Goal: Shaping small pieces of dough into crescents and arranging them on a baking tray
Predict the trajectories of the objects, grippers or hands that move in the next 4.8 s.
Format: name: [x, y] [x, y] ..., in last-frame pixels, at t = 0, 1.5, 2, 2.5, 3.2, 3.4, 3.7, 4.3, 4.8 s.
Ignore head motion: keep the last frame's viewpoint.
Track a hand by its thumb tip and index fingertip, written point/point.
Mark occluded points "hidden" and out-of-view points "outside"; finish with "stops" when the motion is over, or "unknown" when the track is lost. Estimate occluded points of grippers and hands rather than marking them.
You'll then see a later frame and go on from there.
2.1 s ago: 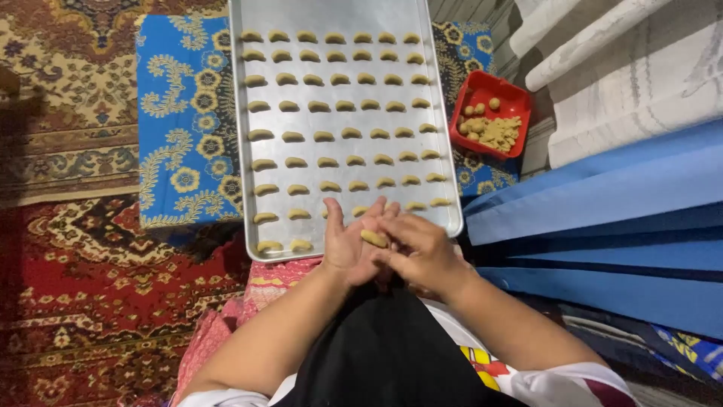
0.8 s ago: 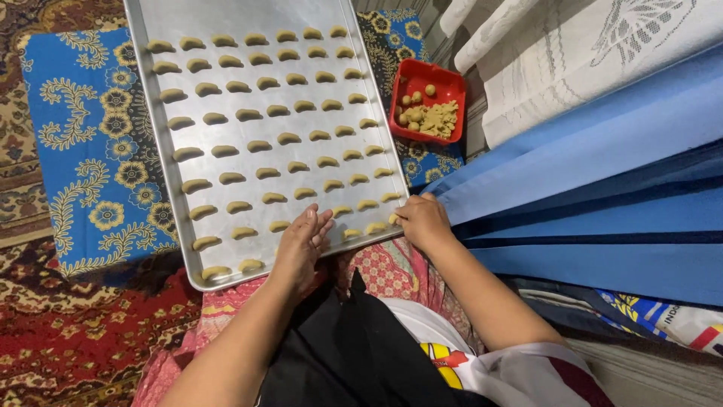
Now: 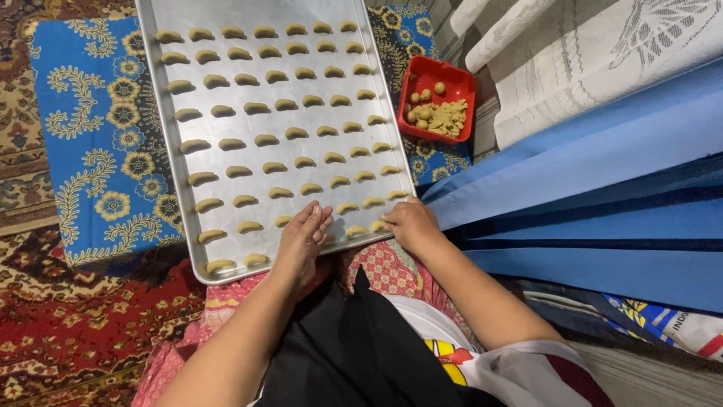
large metal baking tray: [269, 102] [277, 103] [222, 100] [206, 96] [160, 97] [158, 96] [165, 103] [130, 129] [131, 137]
left hand: [319, 203]/[314, 203] [308, 203]/[311, 204] [301, 203]/[306, 202] [317, 206]/[327, 214] [250, 202]/[260, 203] [268, 195]/[278, 197] [276, 182]/[286, 183] [281, 207]/[278, 214] [274, 215]/[270, 218]
right hand: [385, 227]/[385, 220] [408, 204]/[413, 193] [331, 241]/[330, 225] [329, 146]/[340, 142] [251, 192]/[255, 192] [291, 155]/[300, 164] [347, 103]/[373, 98] [294, 218]/[298, 224] [340, 156]/[345, 149]

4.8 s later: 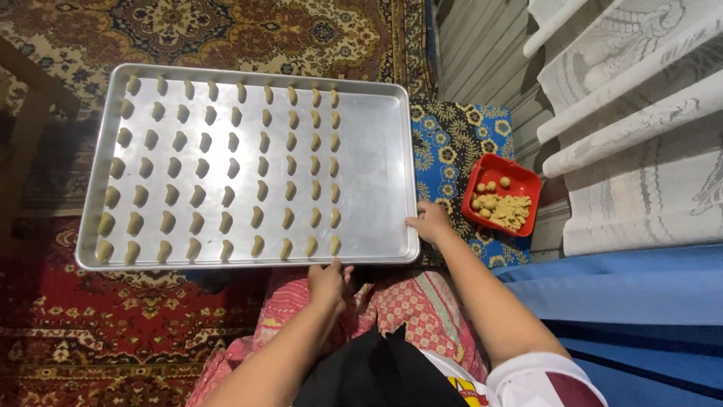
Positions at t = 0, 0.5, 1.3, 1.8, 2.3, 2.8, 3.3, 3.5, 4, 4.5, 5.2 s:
large metal baking tray: [253, 172] [274, 162] [284, 153] [331, 161] [363, 167] stops
small piece of dough: [480, 188] [480, 188] [480, 188] [480, 188] [480, 188] [432, 228] [376, 275] hidden hidden hidden hidden
left hand: [339, 260]/[333, 261] [284, 265]/[277, 268] [292, 291]/[269, 271] [249, 256]/[241, 243] [268, 258]/[258, 245] [279, 244]/[253, 224] [367, 236]/[391, 246] [351, 241]/[409, 254] [327, 252]/[406, 254] [301, 255]/[366, 253] [290, 361]/[310, 261]
right hand: [406, 221]/[411, 215] [374, 284]/[381, 283] [423, 165]/[425, 163] [448, 239]/[458, 236] [473, 240]/[474, 240] [478, 190]/[477, 181] [369, 284]/[376, 270] [367, 275]/[372, 229] [354, 292]/[374, 238] [305, 312]/[323, 253] [326, 288]/[347, 230]

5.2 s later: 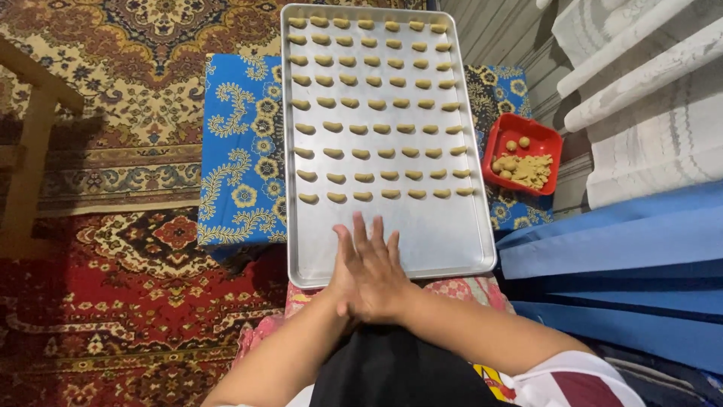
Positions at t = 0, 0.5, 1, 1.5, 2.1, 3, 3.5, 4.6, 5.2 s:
small piece of dough: hidden hidden hidden hidden hidden hidden hidden [395, 262] [398, 245]
left hand: [336, 322]/[344, 227] [344, 230]/[402, 232] [373, 217]/[432, 224] [366, 209]/[419, 202] [387, 194]/[431, 188] [374, 223]/[420, 200] [369, 221]/[418, 199] [355, 230]/[398, 234] [379, 238]/[392, 241]
right hand: [355, 260]/[371, 200] [383, 249]/[392, 200] [388, 265]/[400, 203] [386, 286]/[396, 222] [373, 273]/[402, 202] [395, 247]/[424, 189] [388, 304]/[403, 219] [394, 271]/[395, 256] [393, 272]/[386, 269]

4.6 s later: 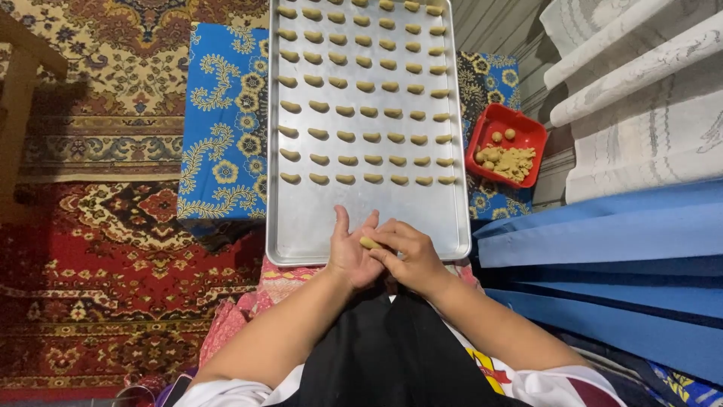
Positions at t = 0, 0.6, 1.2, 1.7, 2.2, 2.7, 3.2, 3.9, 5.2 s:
small piece of dough: [369, 243] [376, 226] [380, 213] [372, 198] stops
left hand: [332, 209]/[376, 216] [358, 218]/[372, 222] [348, 208]/[358, 217] [347, 209]/[352, 216] [348, 208]/[353, 215] [360, 208]/[363, 215] [360, 207]/[364, 212] [348, 193]/[394, 202] [349, 274]/[357, 203]
right hand: [367, 251]/[368, 237] [367, 252]/[361, 249] [378, 220]/[382, 212] [370, 203]/[372, 195] [368, 204]/[369, 195] [460, 158]/[457, 165] [474, 149]/[476, 142] [355, 254]/[355, 180] [359, 250]/[380, 182]

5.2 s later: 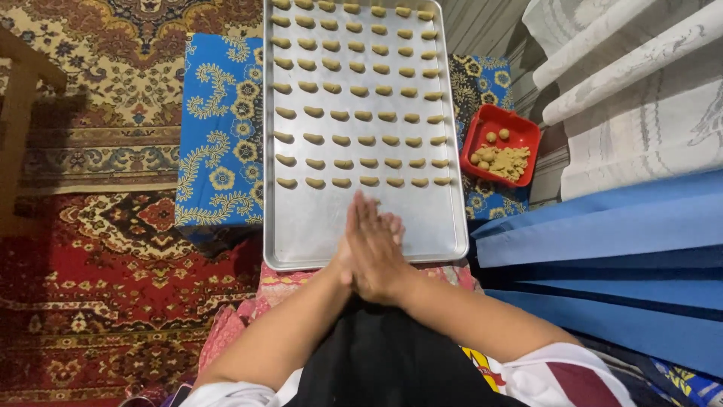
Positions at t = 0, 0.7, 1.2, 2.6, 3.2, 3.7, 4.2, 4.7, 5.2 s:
left hand: [346, 275]/[352, 205] [345, 211]/[380, 215] [348, 208]/[385, 219] [348, 204]/[387, 213] [364, 207]/[397, 213] [357, 215]/[382, 224] [362, 220]/[397, 228] [354, 214]/[379, 219] [343, 275]/[341, 212]
right hand: [357, 252]/[374, 183] [349, 265]/[347, 217] [356, 264]/[364, 195] [331, 276]/[347, 213] [356, 239]/[368, 188] [363, 250]/[359, 212] [358, 238]/[368, 189] [366, 235]/[378, 173] [360, 242]/[371, 183]

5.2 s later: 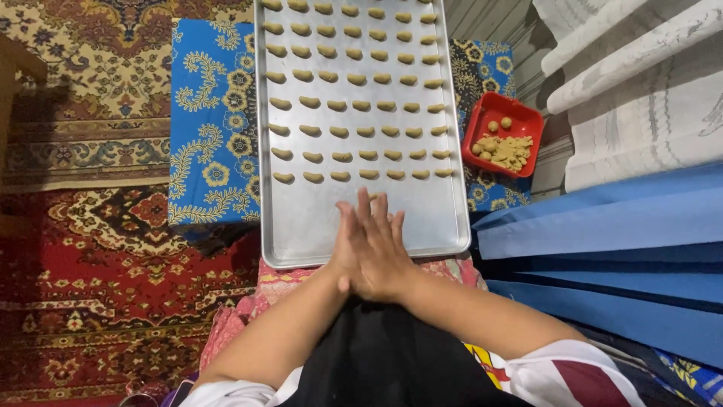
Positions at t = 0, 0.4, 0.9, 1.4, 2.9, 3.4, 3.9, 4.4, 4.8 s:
left hand: [348, 276]/[344, 209] [329, 182]/[379, 189] [347, 205]/[392, 214] [340, 193]/[416, 199] [340, 208]/[402, 212] [339, 200]/[390, 185] [342, 219]/[391, 193] [339, 188]/[413, 186] [334, 208]/[397, 204]
right hand: [363, 238]/[374, 178] [348, 267]/[359, 206] [357, 226]/[392, 169] [339, 292]/[352, 216] [374, 236]/[389, 177] [358, 301]/[371, 205] [380, 229]/[409, 166] [360, 272]/[382, 194] [382, 252]/[391, 218]

